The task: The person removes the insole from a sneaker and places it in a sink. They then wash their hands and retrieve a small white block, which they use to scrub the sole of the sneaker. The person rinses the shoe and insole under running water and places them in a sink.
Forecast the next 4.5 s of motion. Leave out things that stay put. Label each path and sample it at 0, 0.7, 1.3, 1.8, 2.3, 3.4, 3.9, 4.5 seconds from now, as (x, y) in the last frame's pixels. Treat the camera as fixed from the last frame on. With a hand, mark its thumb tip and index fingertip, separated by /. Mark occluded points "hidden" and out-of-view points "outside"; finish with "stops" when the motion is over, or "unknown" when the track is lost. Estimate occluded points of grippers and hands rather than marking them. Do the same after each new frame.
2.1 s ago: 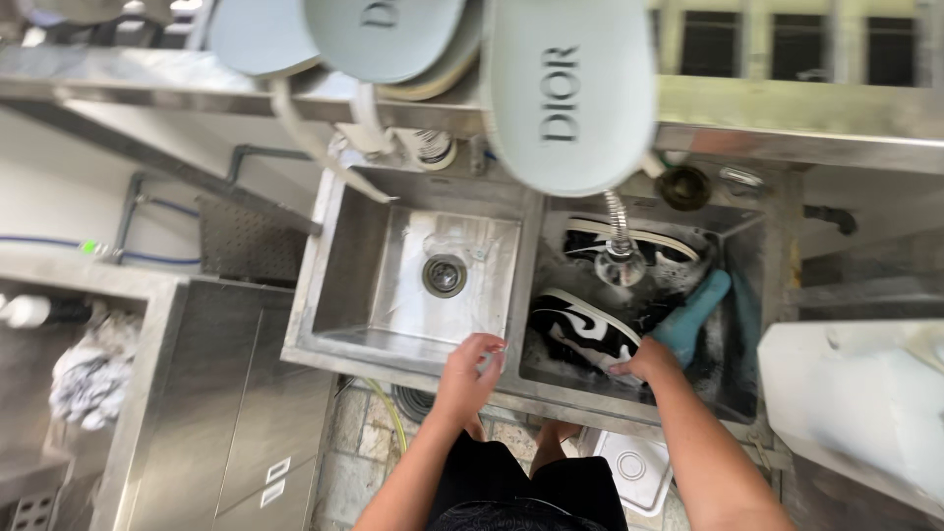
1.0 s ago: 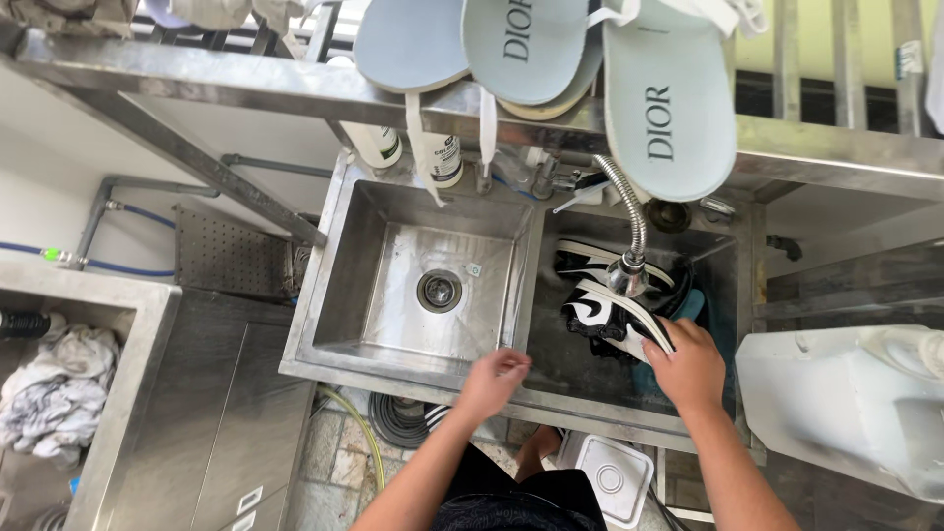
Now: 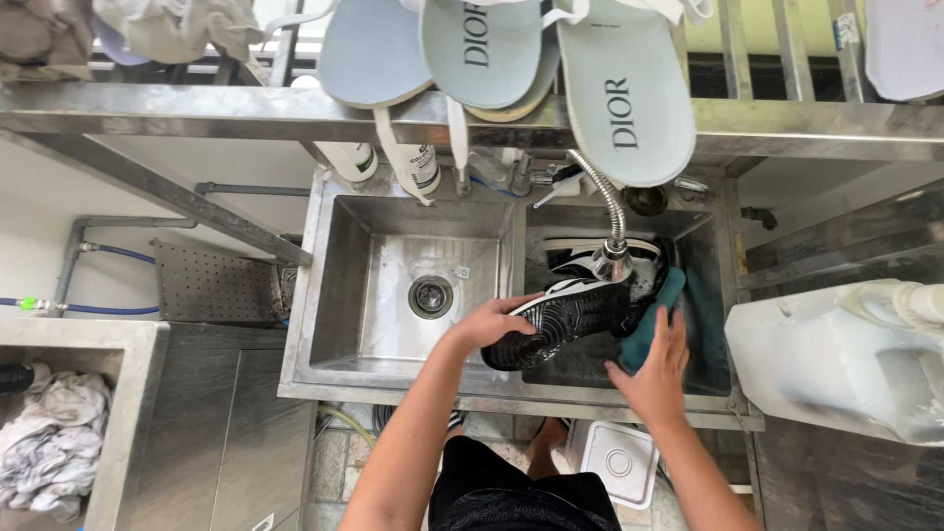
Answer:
black and white sneaker: (558, 323) (327, 359) outside outside outside outside outside outside
left hand: (529, 330)/(541, 297) (260, 387)/(243, 360) outside outside outside outside outside outside
right hand: (607, 364)/(658, 308) (369, 357)/(363, 336) outside outside outside outside outside outside

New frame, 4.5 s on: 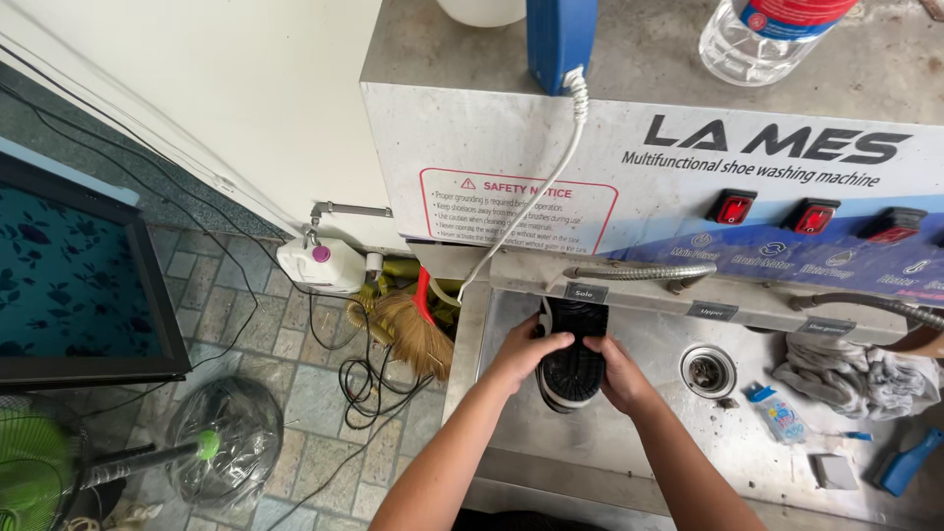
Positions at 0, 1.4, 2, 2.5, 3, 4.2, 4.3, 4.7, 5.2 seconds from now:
black and white sneaker: (571, 348) (566, 368) (575, 367) (565, 356) (551, 353) (552, 376) (553, 379) (552, 363) (572, 340)
left hand: (567, 343)/(558, 323) (558, 384)/(545, 329) (533, 344)/(535, 316) (557, 344)/(546, 344) (550, 333)/(541, 328) (551, 366)/(541, 350) (552, 370)/(542, 352) (551, 342)/(540, 335) (569, 316)/(560, 317)
right hand: (590, 344)/(575, 337) (579, 384)/(568, 355) (634, 356)/(627, 345) (589, 394)/(616, 377) (566, 340)/(569, 317) (563, 384)/(573, 324) (564, 387)/(574, 327) (565, 359)/(574, 312) (590, 331)/(591, 304)

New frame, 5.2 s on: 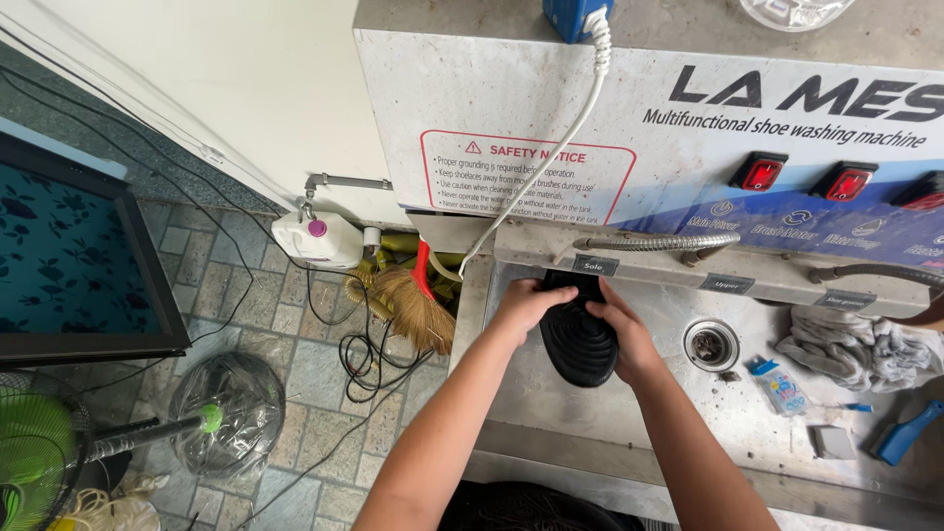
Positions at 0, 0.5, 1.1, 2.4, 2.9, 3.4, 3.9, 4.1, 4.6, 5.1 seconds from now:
black and white sneaker: (577, 320) (578, 351) (570, 345) (552, 380) (555, 383) (575, 381) (577, 361) (581, 345) (575, 330) (575, 334)
left hand: (574, 296)/(564, 297) (580, 338)/(573, 324) (568, 320)/(564, 316) (547, 371)/(546, 349) (548, 379)/(545, 344) (570, 372)/(570, 343) (572, 344)/(570, 330) (576, 331)/(571, 316) (568, 326)/(563, 310) (567, 324)/(558, 301)
right hand: (596, 311)/(596, 284) (596, 355)/(605, 307) (587, 335)/(595, 296) (657, 332)/(649, 319) (708, 159)/(732, 166) (760, 287)/(785, 303) (734, 284)/(740, 268) (728, 255)/(733, 240) (709, 254)/(709, 250) (684, 276)/(684, 266)

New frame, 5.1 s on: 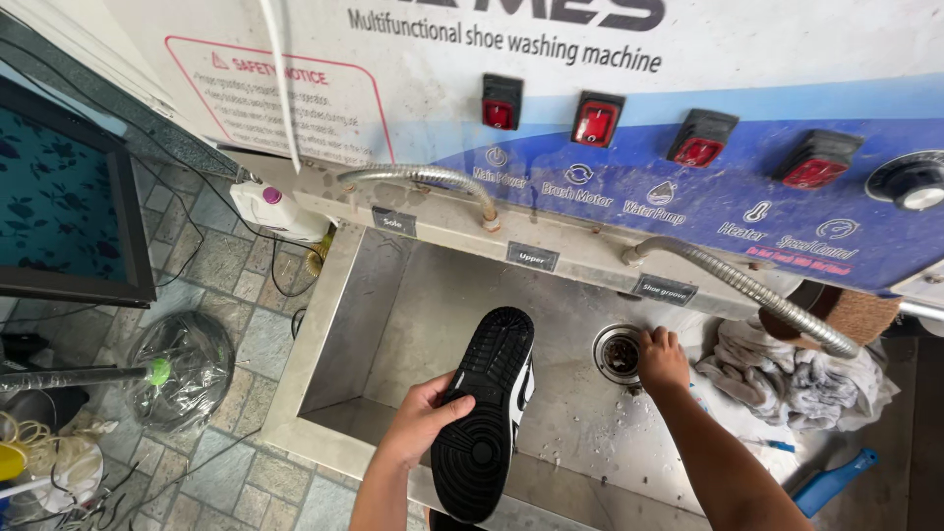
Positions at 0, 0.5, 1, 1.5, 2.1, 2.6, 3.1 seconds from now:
black and white sneaker: (484, 412) (423, 433) (453, 453) (426, 428) stops
thin metal pick: hidden (643, 406) (542, 418) (537, 410) (518, 422) (510, 433) (530, 418)
left hand: (472, 400)/(474, 372) (415, 424)/(431, 391) (445, 436)/(459, 406) (458, 454)/(450, 387) (460, 447)/(452, 383) stops
right hand: (645, 348)/(646, 337) (622, 404)/(623, 398) (563, 402)/(563, 406) (540, 410)/(545, 410) (519, 420)/(525, 420) (513, 430)/(519, 433) (529, 417)/(533, 418)

